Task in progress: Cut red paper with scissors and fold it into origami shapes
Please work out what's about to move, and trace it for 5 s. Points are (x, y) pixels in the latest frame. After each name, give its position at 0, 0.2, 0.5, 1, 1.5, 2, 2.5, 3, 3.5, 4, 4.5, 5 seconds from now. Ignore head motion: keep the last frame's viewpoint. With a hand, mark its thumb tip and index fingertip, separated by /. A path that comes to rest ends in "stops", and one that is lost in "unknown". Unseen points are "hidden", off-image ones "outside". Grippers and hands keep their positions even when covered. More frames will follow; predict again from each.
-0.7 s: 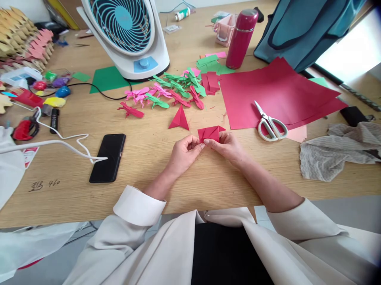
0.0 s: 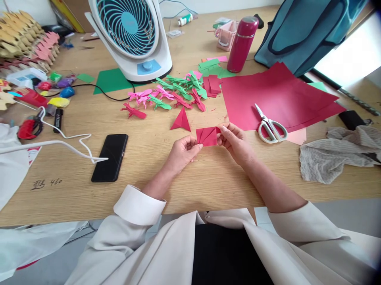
small folded red paper: (207, 136) (207, 139) (205, 139) (205, 144) (207, 156) (209, 158) (210, 161) (208, 160) (208, 159) (208, 163) (209, 163) (212, 165)
left hand: (204, 146)/(196, 149) (204, 146)/(197, 150) (205, 146)/(202, 142) (199, 146)/(200, 149) (197, 159)/(208, 158) (210, 162)/(210, 160) (210, 166)/(213, 164) (206, 167)/(213, 163) (206, 169)/(214, 163) (208, 173)/(215, 165) (206, 172)/(214, 166) (211, 164)/(211, 166)
right hand: (221, 129)/(218, 132) (216, 132)/(217, 134) (213, 135)/(216, 137) (215, 137)/(212, 137) (220, 157)/(215, 155) (217, 157)/(216, 160) (220, 161)/(217, 164) (222, 169)/(216, 165) (218, 172)/(215, 166) (219, 171)/(215, 168) (221, 169)/(215, 169) (220, 166)/(218, 168)

